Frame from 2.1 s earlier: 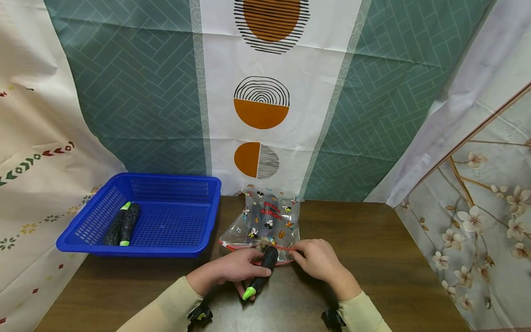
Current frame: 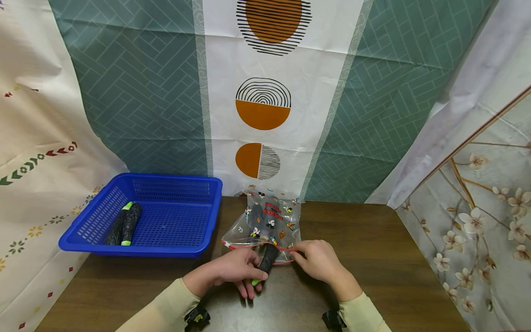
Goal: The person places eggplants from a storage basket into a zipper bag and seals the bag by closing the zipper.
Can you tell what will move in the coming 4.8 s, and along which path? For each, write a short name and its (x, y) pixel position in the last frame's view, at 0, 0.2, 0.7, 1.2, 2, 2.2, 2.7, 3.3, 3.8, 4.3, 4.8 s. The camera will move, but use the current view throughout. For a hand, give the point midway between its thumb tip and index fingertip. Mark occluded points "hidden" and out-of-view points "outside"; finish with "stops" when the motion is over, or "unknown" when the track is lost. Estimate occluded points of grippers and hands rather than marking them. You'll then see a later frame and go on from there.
dark eggplant with green stem: (268, 256) (268, 255) (269, 250) (270, 248) (272, 237) (273, 235) (274, 233) stops
left hand: (263, 278) (261, 278) (262, 277) (262, 276) (264, 267) (266, 266) (266, 266) (268, 261) (269, 265) (265, 263) (259, 244)

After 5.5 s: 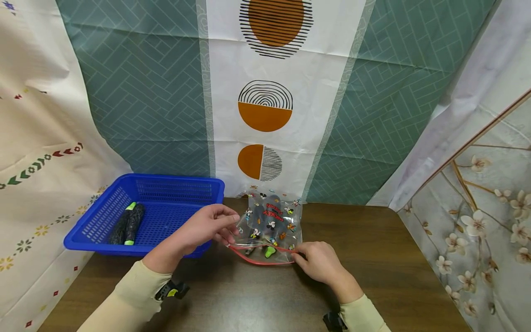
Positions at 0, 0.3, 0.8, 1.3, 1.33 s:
left hand: (235, 219) (224, 213) (202, 199) (183, 191) (182, 191)

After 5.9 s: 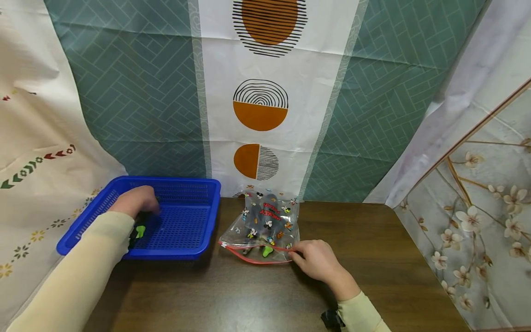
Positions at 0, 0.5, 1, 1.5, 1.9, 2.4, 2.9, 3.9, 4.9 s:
dark eggplant with green stem: (143, 219) (162, 208) (174, 199) (183, 197) (194, 196) (207, 200) (220, 205) (245, 227) (254, 251)
left hand: (151, 211) (163, 200) (173, 190) (181, 183) (190, 181) (205, 185) (220, 188) (248, 210) (258, 239)

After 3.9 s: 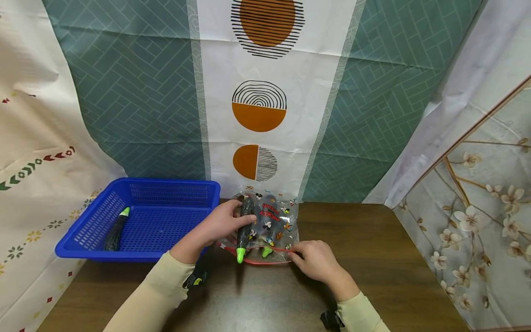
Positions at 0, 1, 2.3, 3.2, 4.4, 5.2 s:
dark eggplant with green stem: (244, 228) (253, 252) (256, 270) (256, 276) (261, 271) (263, 265)
left hand: (247, 211) (257, 240) (263, 262) (263, 273) stops

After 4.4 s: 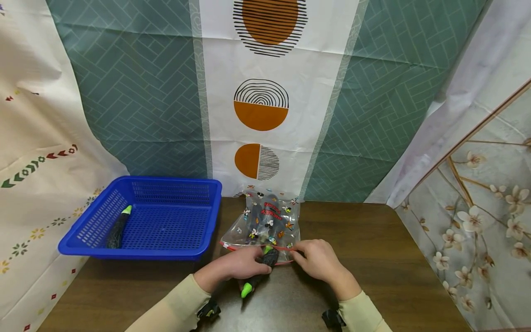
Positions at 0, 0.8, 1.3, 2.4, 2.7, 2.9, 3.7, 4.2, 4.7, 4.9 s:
dark eggplant with green stem: (262, 270) (264, 264) (266, 259) (270, 252) (272, 249) (272, 247) (278, 239) (280, 237) stops
left hand: (265, 269) (264, 269) (261, 272) (265, 268) (268, 267) (266, 269) (273, 261) stops

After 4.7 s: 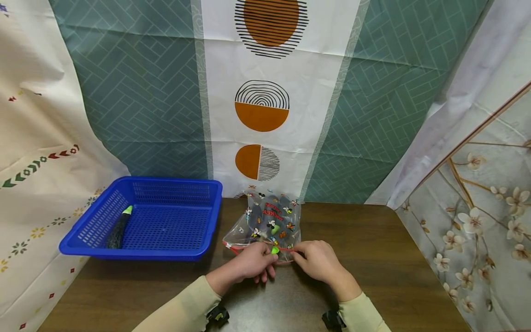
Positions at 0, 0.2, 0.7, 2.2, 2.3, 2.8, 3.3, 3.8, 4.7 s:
left hand: (273, 264) (272, 262) (274, 259) (275, 263) (275, 262) (277, 259) (269, 242) (253, 221) (209, 197)

